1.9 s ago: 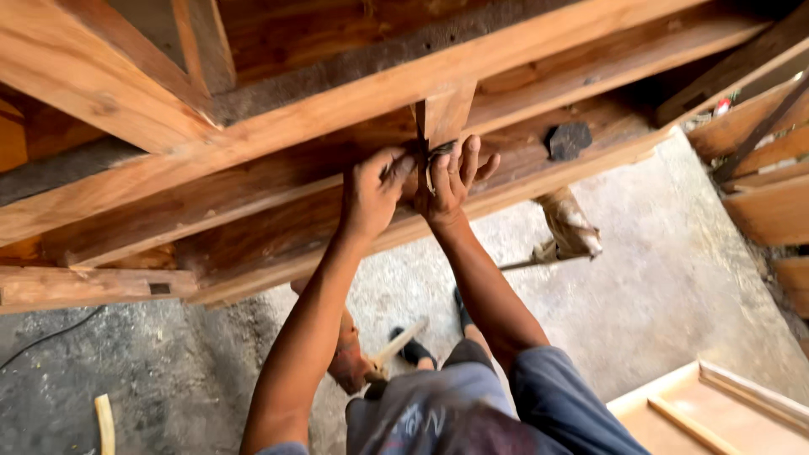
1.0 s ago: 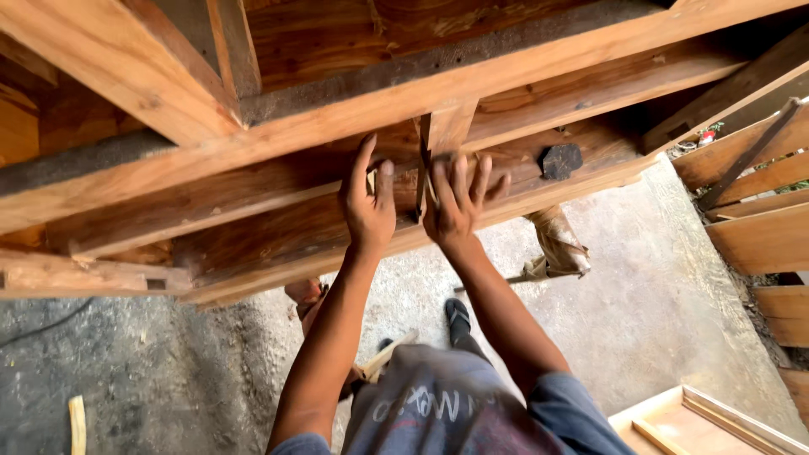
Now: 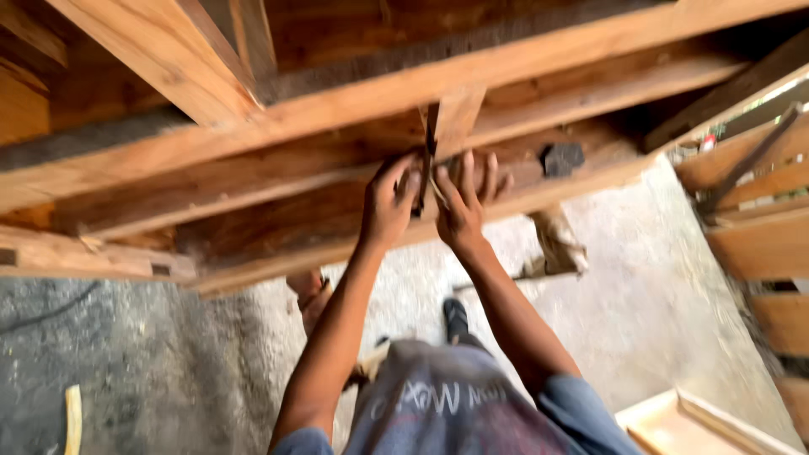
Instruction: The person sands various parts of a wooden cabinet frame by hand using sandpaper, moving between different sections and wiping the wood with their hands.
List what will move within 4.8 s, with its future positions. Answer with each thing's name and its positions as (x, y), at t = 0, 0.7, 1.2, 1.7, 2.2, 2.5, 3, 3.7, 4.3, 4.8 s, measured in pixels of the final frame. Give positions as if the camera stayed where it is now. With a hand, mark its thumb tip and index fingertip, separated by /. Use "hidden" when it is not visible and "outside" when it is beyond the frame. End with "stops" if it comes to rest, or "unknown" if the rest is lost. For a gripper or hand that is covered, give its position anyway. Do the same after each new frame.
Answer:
dark folded piece of sandpaper: (437, 185) (533, 129) outside (805, 27) outside outside outside outside (185, 17) outside
small pale piece of wood: hidden (394, 185) (406, 244) (473, 199) hidden hidden hidden hidden hidden hidden
left hand: (417, 173)/(422, 147) (417, 178)/(410, 154) (425, 209)/(409, 188) (490, 162)/(457, 107) (490, 103)/(457, 55) (485, 102)/(453, 54) (419, 140)/(388, 101) (283, 168)/(204, 134) (276, 174)/(204, 136) (468, 169)/(452, 128)
right hand: (449, 191)/(449, 170) (547, 93)/(561, 65) (800, 54)/outside outside/(806, 28) outside outside outside outside (234, 65)/(150, 12) outside

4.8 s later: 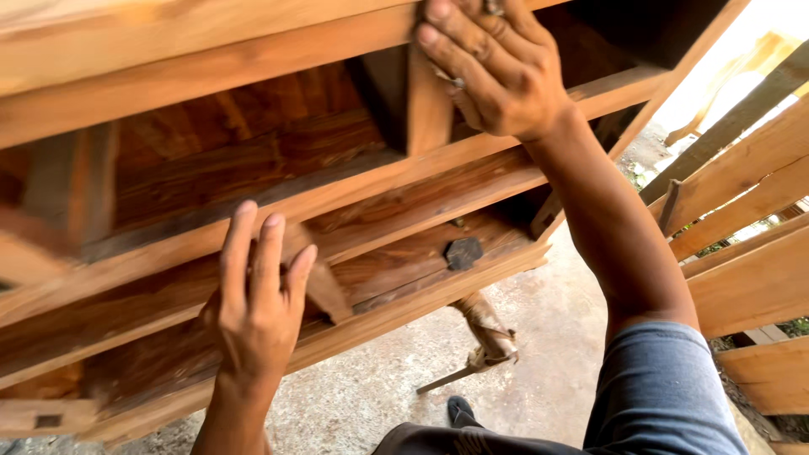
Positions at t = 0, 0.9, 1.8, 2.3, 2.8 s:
dark folded piece of sandpaper: (465, 40) hidden hidden (552, 32) hidden
left hand: (311, 246)/(274, 219) (405, 163)/(364, 138) outside (258, 5)/outside (378, 140)/(355, 123)

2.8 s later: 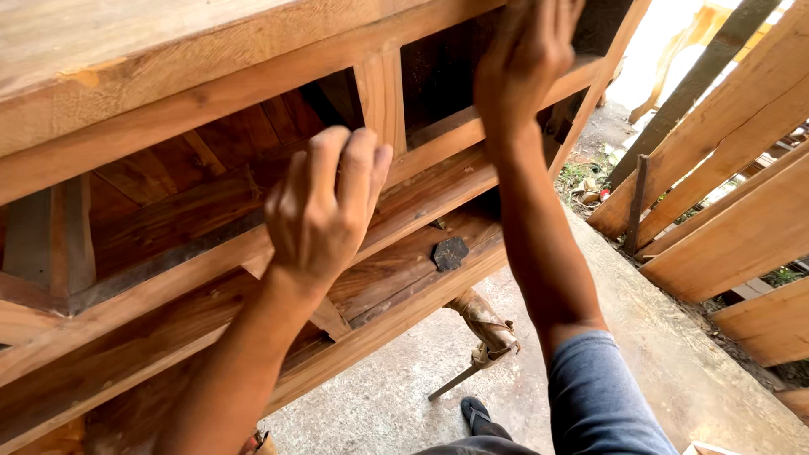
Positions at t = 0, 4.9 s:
left hand: (372, 135)/(349, 122) (343, 425)/(332, 430)
right hand: outside (360, 220)/(362, 220)

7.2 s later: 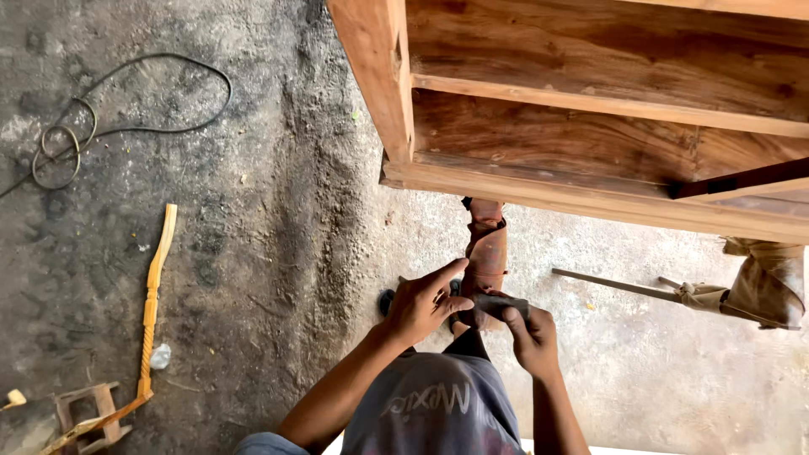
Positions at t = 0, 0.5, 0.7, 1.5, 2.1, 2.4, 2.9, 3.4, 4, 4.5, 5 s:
dark folded piece of sandpaper: (499, 305) (500, 275) (506, 266) (523, 246) (428, 118) (426, 124) (434, 122) (426, 80) (431, 70) (427, 88) (476, 164)
left hand: (472, 304)/(465, 266) (486, 292)/(468, 245) (483, 290)/(471, 248) (496, 313)/(504, 286) (396, 92)/(378, 79) (397, 102)/(382, 92) (399, 92)/(382, 77) (393, 98)/(385, 83) (390, 96)/(388, 72) (386, 99)/(383, 60) (406, 105)/(378, 68)
right hand: (504, 309)/(494, 297) (506, 282)/(494, 273) (517, 275)/(502, 265) (536, 259)/(518, 239) (437, 136)/(430, 109) (434, 137)/(427, 109) (439, 135)/(430, 106) (430, 95)/(431, 47) (427, 84)/(433, 34) (434, 85)/(435, 40) (480, 175)/(477, 141)

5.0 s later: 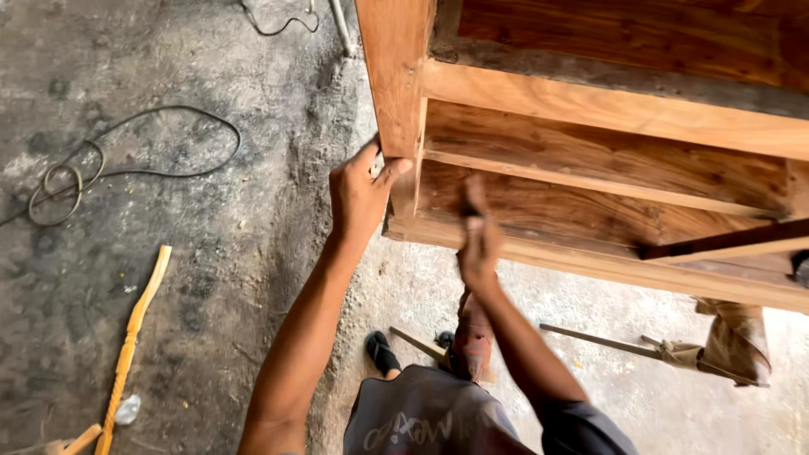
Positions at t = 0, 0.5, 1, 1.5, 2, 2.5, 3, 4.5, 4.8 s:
dark folded piece of sandpaper: (470, 209) (560, 100) (400, 40) outside outside outside outside hidden outside
left hand: (413, 159)/(390, 129) (412, 144)/(358, 106) (413, 160)/(362, 117) (416, 159)/(373, 127) (410, 164)/(362, 122) (417, 160)/(373, 118) (409, 159)/(365, 117) (558, 295)/(598, 266) (535, 400)/(561, 350)
right hand: (473, 218)/(471, 189) (534, 101)/(554, 64) (388, 16)/outside outside outside outside outside unknown

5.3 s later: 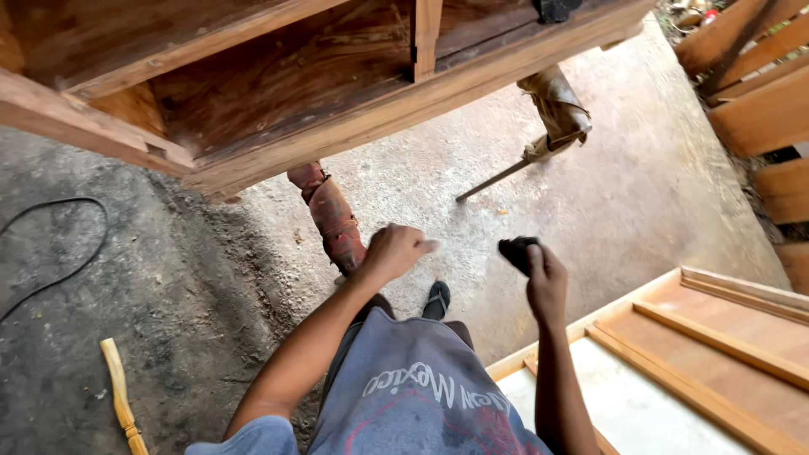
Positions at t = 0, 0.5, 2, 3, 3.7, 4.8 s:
dark folded piece of sandpaper: (518, 253) (503, 235) outside outside outside outside
left hand: (440, 245)/(420, 244) (488, 232)/(481, 219) outside outside outside outside
right hand: (532, 252)/(520, 247) (517, 228)/(501, 226) outside outside unknown

